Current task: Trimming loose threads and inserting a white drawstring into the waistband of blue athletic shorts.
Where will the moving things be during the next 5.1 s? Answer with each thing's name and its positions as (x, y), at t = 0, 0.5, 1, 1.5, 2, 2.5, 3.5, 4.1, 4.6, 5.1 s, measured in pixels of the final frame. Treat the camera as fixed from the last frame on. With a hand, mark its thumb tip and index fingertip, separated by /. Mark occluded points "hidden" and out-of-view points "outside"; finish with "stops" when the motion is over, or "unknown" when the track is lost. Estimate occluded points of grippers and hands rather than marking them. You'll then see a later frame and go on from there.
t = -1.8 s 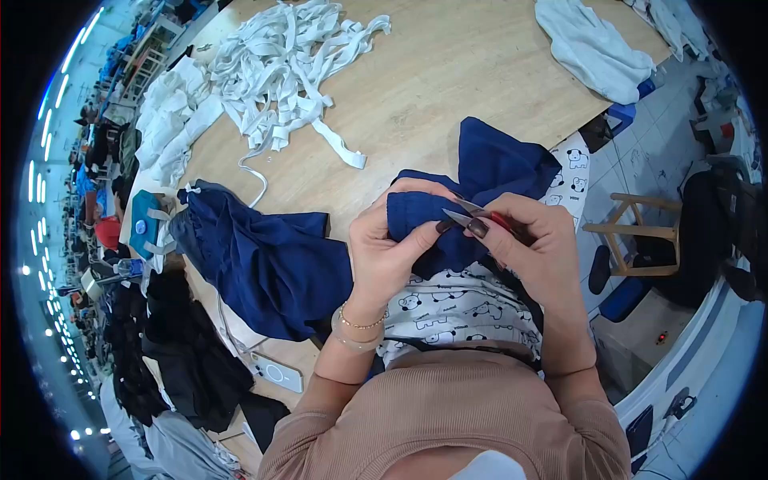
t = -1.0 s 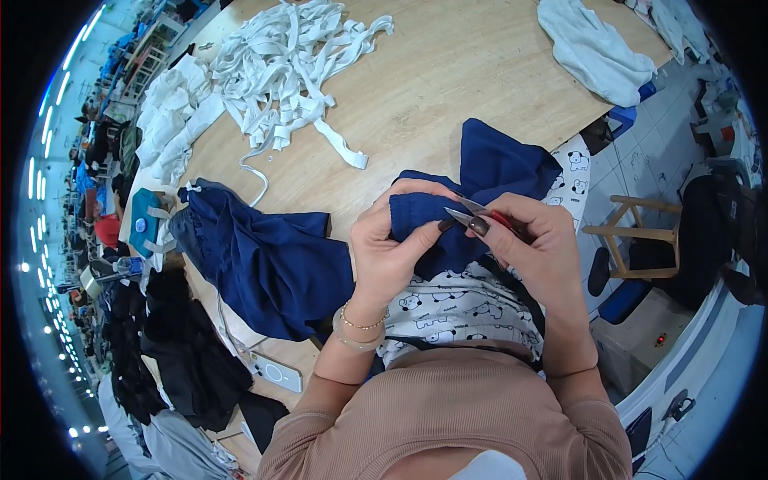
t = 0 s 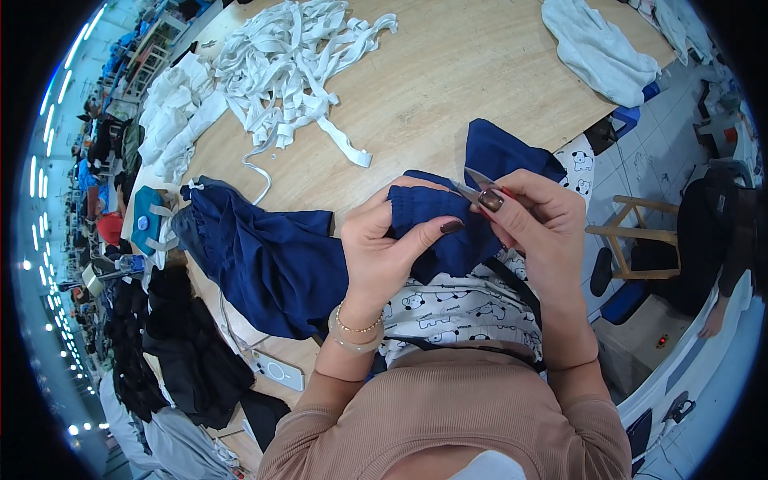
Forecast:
red-handled thread snips: (490, 200) (636, 147) (510, 217) (505, 215) (520, 211) (506, 215) (502, 206) (516, 203) (499, 205) (499, 193)
left hand: (452, 224)/(450, 211) (451, 221)/(449, 205) (453, 218)/(456, 199) (451, 218)/(456, 201) (452, 221)/(450, 209) (452, 218)/(450, 202) (458, 221)/(456, 204) (445, 209)/(443, 201) (448, 211)/(447, 201) (458, 212)/(458, 199)
right hand: (484, 199)/(475, 199) (656, 141)/(625, 125) (494, 217)/(500, 215) (488, 214)/(494, 213) (502, 214)/(507, 210) (492, 215)/(499, 210) (498, 198)/(492, 200) (508, 205)/(508, 202) (485, 208)/(489, 206) (491, 192)/(489, 198)

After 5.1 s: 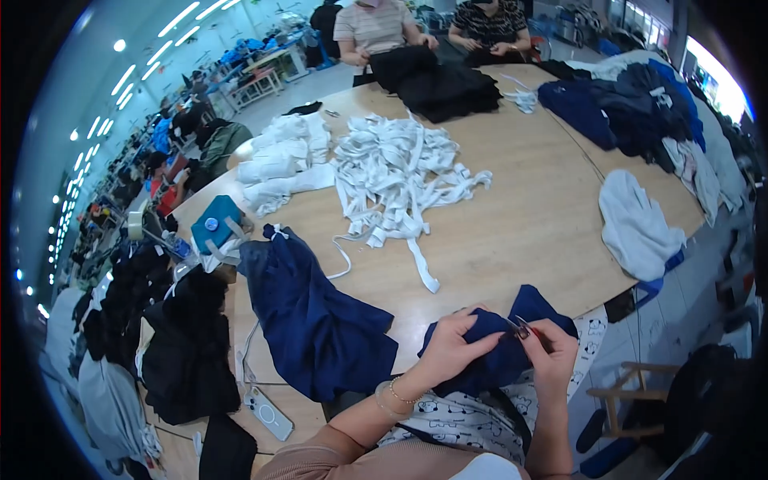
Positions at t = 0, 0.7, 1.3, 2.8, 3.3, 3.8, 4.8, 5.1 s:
red-handled thread snips: (528, 332) (568, 306) (576, 300) (533, 317) (538, 336) (539, 321) (534, 345) (531, 344)
left hand: (497, 340)/(499, 331) (489, 322)/(492, 317) (492, 335)/(493, 330) (501, 341)/(502, 327) (494, 336)/(501, 323) (499, 353)/(508, 321) (493, 345)/(498, 336) (492, 344)/(495, 336)
right hand: (523, 331)/(520, 334) (537, 311)/(543, 293) (553, 299)/(550, 291) (512, 319)/(513, 322) (530, 336)/(535, 335) (518, 330)/(523, 322) (532, 344)/(532, 342) (530, 344)/(531, 342)

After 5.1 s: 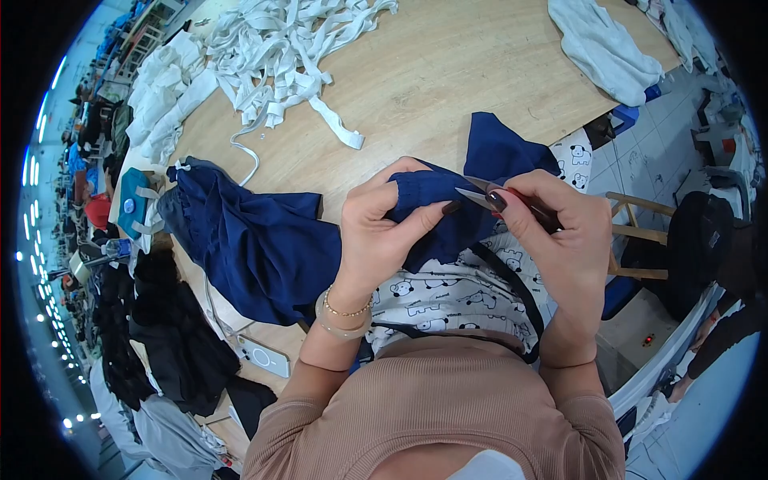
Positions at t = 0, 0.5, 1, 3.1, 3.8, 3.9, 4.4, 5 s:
navy blue athletic shorts: (475, 192) (473, 189) (472, 188) (463, 197) stops
red-handled thread snips: (505, 202) (496, 201) (491, 200) (476, 194) (475, 186) (478, 187) (496, 191) (490, 191)
left hand: (446, 208)/(448, 195) (443, 205)/(446, 192) (441, 207)/(444, 191) (443, 201)/(440, 185) (439, 200)/(438, 187) (438, 199)/(438, 187) (435, 195)/(438, 178) (435, 199)/(438, 178)
right hand: (503, 201)/(504, 198) (495, 200)/(493, 199) (490, 198)/(486, 198) (478, 178)/(470, 186) (480, 167)/(471, 179) (498, 159)/(485, 171) (490, 191)/(496, 192) (483, 189)/(487, 188)

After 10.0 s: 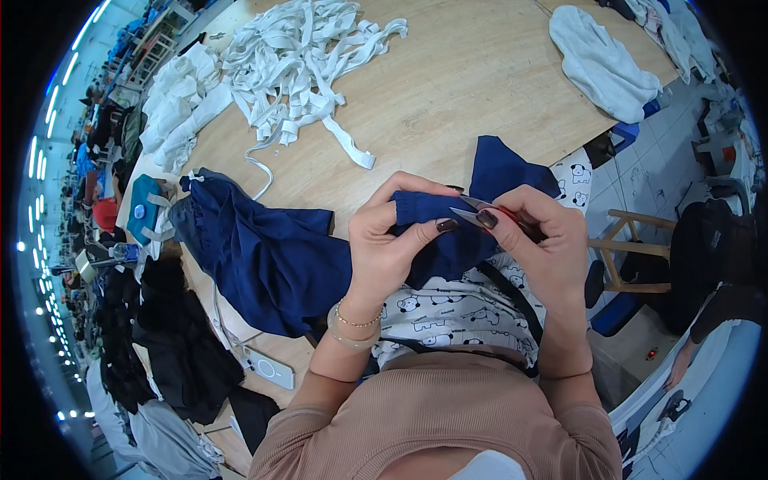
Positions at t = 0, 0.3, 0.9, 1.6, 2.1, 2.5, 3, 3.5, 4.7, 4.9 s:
red-handled thread snips: (496, 217) (493, 217) (488, 210) (558, 178) (499, 213) (495, 211) (491, 212) (486, 213) (482, 205) (487, 202)
right hand: (487, 219)/(490, 217) (482, 220)/(487, 218) (488, 199)/(485, 201) (565, 165)/(552, 165) (495, 211)/(498, 211) (488, 211)/(494, 210) (486, 213)/(487, 214) (480, 210)/(477, 211) (481, 196)/(474, 202) (498, 188)/(489, 190)

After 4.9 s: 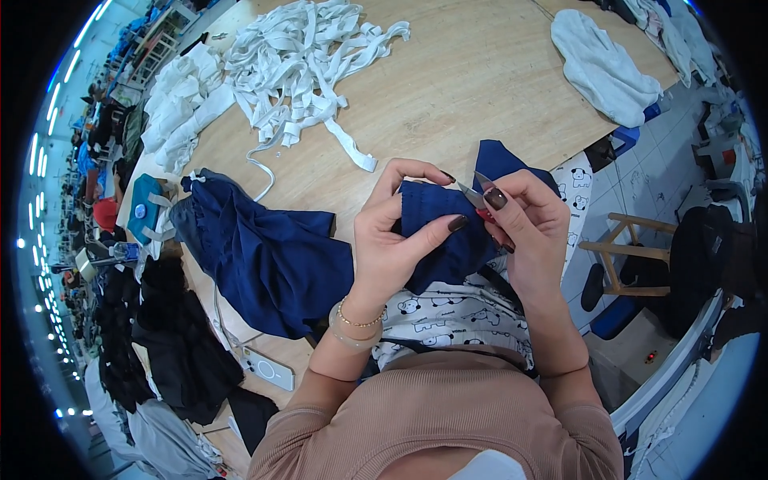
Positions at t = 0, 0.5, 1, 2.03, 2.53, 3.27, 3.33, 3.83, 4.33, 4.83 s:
red-handled thread snips: (488, 206) (498, 186) (498, 198) (492, 218) (483, 217) (538, 219) (597, 197) (509, 212) (509, 191) (550, 147)
right hand: (500, 192)/(490, 194) (467, 199)/(468, 193) (483, 204)/(485, 204) (484, 219)/(487, 218) (476, 217)/(472, 213) (550, 187)/(529, 180) (610, 183)/(588, 168) (505, 211)/(509, 206) (468, 205)/(478, 183) (520, 151)/(518, 149)

